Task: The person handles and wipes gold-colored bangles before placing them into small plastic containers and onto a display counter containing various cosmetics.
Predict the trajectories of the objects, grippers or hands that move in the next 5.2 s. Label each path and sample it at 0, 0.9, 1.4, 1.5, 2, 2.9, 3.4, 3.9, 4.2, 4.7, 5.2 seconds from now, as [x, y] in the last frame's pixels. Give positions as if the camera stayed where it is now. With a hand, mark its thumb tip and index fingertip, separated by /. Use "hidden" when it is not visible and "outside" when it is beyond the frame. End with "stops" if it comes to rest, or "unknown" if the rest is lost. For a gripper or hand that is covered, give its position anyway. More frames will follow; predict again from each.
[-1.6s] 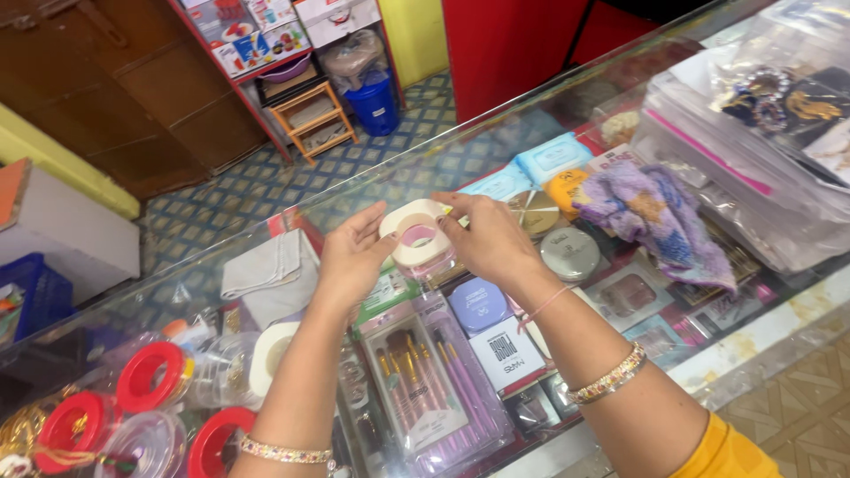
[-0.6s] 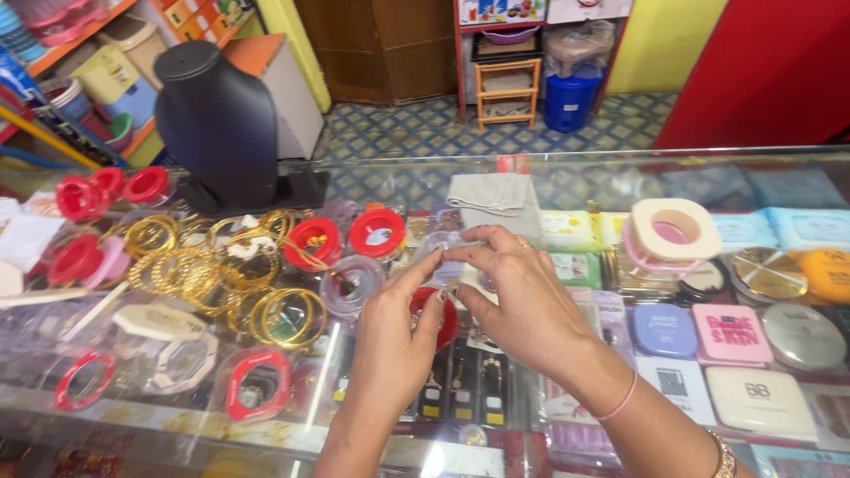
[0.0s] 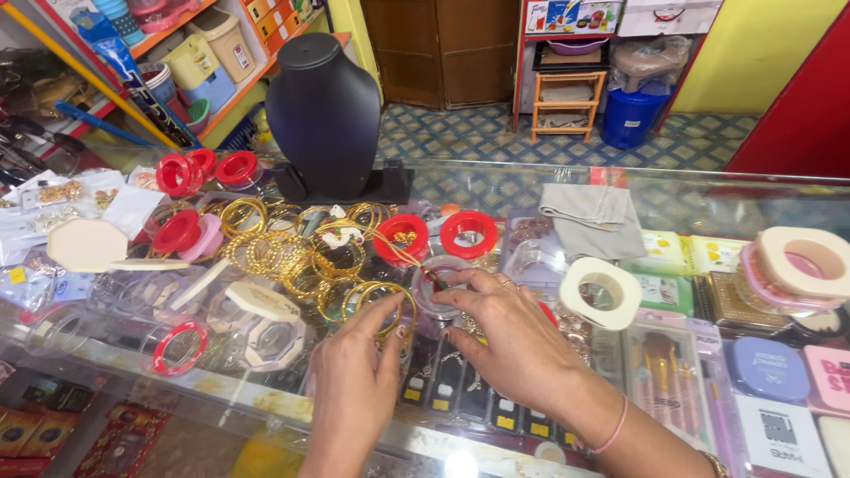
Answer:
clear octagonal box with cream hinged lid: [268, 332] [268, 332] [268, 332] [268, 332] [257, 315] [405, 274] [634, 301] [701, 325] [702, 341] stops
pair of gold bangles: [377, 311] [371, 303] [372, 295] [363, 293] [380, 298] stops
left hand: [392, 337]/[392, 294] [283, 319]/[279, 289] [271, 321]/[265, 290] [260, 322]/[249, 283] [236, 316]/[241, 278] [360, 259]/[339, 203] [622, 306]/[618, 228] [732, 366]/[717, 277] [753, 377]/[729, 287] outside outside
right hand: [449, 338]/[434, 295] [377, 343]/[370, 319] [370, 321]/[372, 301] [353, 318]/[349, 287] [290, 351]/[254, 316] [435, 270]/[422, 211] [709, 265]/[699, 225] [774, 319]/[757, 270] [821, 335]/[788, 291] outside outside

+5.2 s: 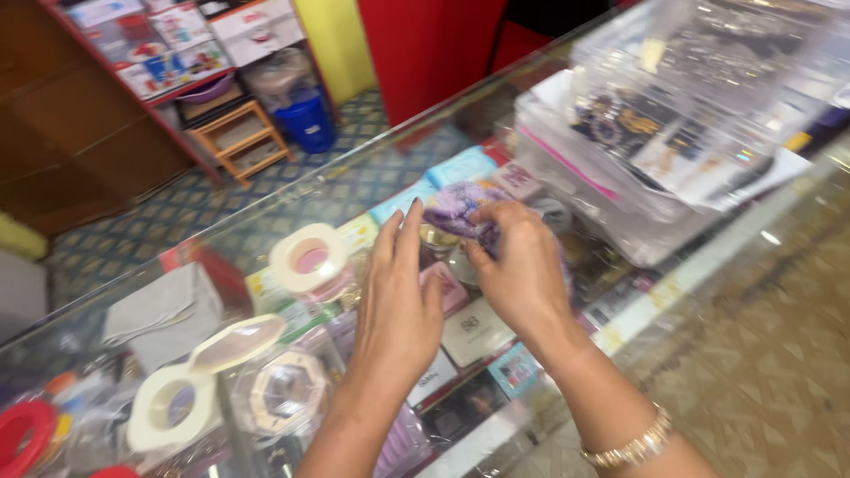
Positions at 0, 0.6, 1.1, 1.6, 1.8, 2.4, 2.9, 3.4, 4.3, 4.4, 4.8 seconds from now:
purple patterned cloth: [481, 223] [100, 430] outside outside outside outside outside outside outside outside outside
left hand: [434, 272]/[412, 201] [95, 454]/outside outside outside outside outside outside outside outside outside outside
right hand: [472, 246]/[479, 219] [86, 445]/[32, 399] outside outside outside outside outside outside outside outside/[4, 467] outside

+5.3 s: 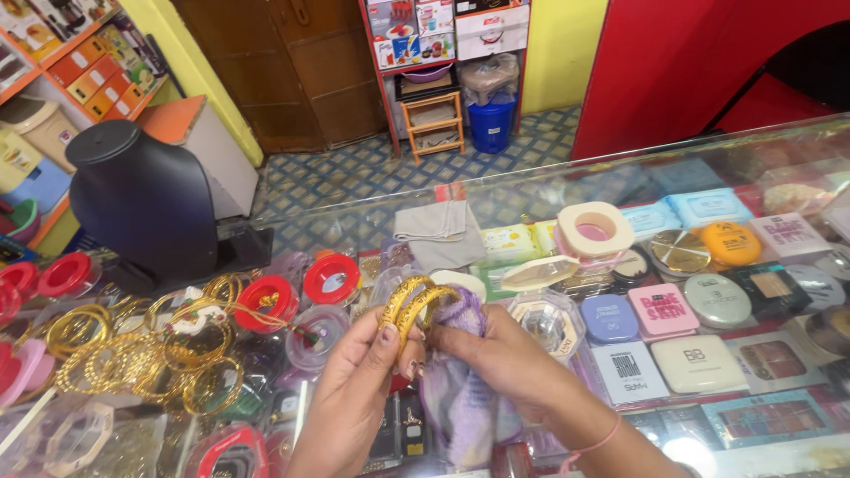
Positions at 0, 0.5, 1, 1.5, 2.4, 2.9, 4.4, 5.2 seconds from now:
clear octagonal box with cream hinged lid: [543, 315] [543, 315] [543, 315] [543, 315] [543, 315] [543, 315] [539, 298] [535, 304]
purple patterned cloth: [464, 372] [624, 311] [678, 292] [712, 293] [814, 306] stops
pair of gold bangles: [413, 307] [480, 304] [549, 311] [566, 311] [574, 309] [581, 306] [580, 310] [564, 322]
left hand: [388, 330]/[419, 335] [452, 316]/[477, 307] [557, 359]/[552, 346] [560, 359]/[560, 328] [561, 351]/[565, 324] [561, 332]/[559, 311] [548, 362]/[529, 256] [538, 361]/[529, 255]
right hand: [432, 335]/[417, 331] [562, 319]/[553, 298] [604, 318]/[598, 259] [645, 296]/[642, 278] [580, 279]/[575, 290] [587, 371]/[558, 263] [563, 355]/[577, 282] [557, 363]/[553, 297]

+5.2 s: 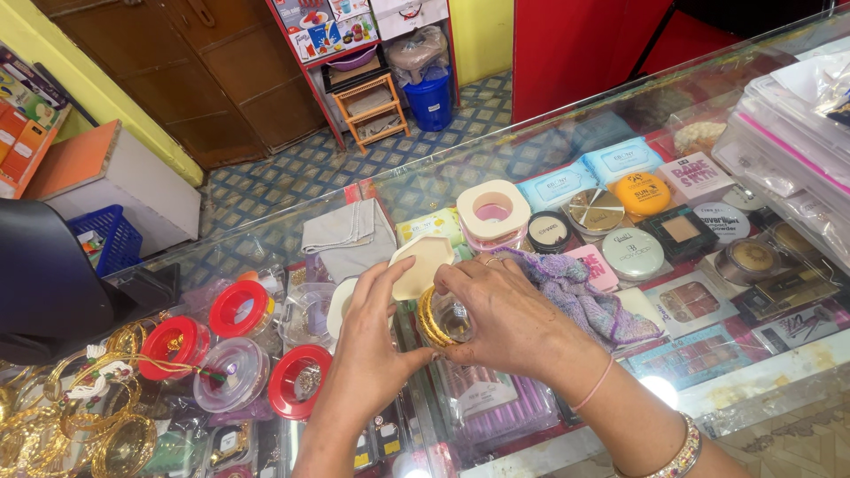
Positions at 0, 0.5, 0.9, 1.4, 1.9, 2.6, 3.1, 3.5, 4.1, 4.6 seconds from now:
clear octagonal box with cream hinged lid: [437, 297] [441, 301] [440, 301] [439, 305] [436, 291] [437, 242] stops
left hand: [436, 357]/[414, 253] [433, 350]/[408, 251] [437, 352]/[405, 248] [442, 370]/[443, 287] [439, 325]/[441, 269] [425, 280]/[433, 239] [395, 299]/[392, 248] [288, 369]/[288, 315] outside/[113, 420] outside
right hand: [452, 357]/[441, 292] [482, 337]/[474, 280] [500, 290]/[473, 246] [495, 308]/[459, 292] [499, 310]/[461, 291] [506, 296]/[458, 250] [465, 300]/[429, 251] [380, 340]/[353, 310] [194, 437]/[149, 401] outside

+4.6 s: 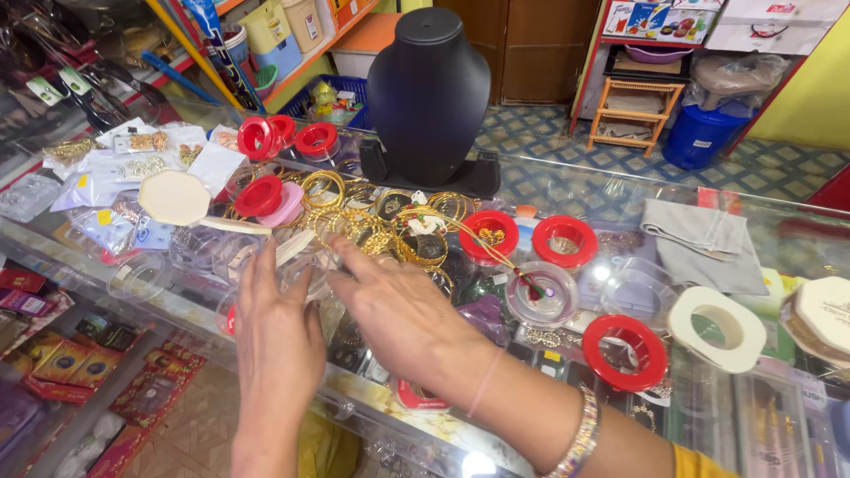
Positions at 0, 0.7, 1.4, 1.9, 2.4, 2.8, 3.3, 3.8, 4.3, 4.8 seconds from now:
clear octagonal box with cream hinged lid: [299, 270] [289, 261] [312, 241] [526, 246] [810, 358] [829, 386] [831, 389] [840, 398] stops
left hand: [310, 308]/[309, 262] [290, 292]/[292, 249] [303, 264]/[309, 214] [529, 255]/[578, 192] [819, 336]/outside outside [839, 353]/outside [848, 367]/outside [745, 361]/[796, 342] [550, 338]/[574, 300]
right hand: [376, 313]/[338, 277] [325, 302]/[308, 262] [364, 283]/[335, 204] [609, 299]/[602, 196] outside outside outside outside outside/[834, 355] [629, 360]/[598, 308]

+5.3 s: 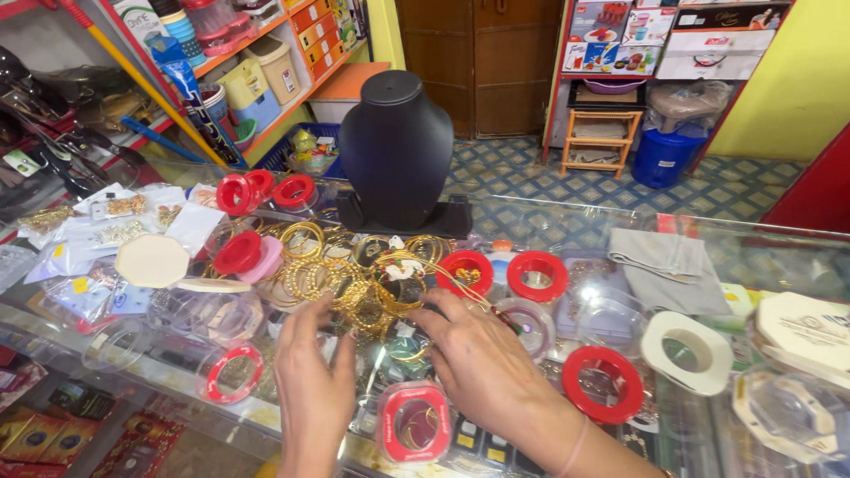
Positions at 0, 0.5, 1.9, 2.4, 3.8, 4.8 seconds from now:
set of ornate gold bangles: [364, 304] [342, 289] [451, 303] [633, 319] [728, 366] [772, 389]
left hand: [347, 337]/[326, 298] [340, 320]/[319, 270] [446, 305]/[437, 246] [642, 321]/[630, 244] [757, 346]/[733, 284] [817, 392]/[768, 296]
right hand: [437, 356]/[420, 316] [386, 315]/[355, 275] [456, 337]/[455, 300] [665, 365]/[664, 307] [756, 431]/[763, 305] [774, 448]/[773, 340]

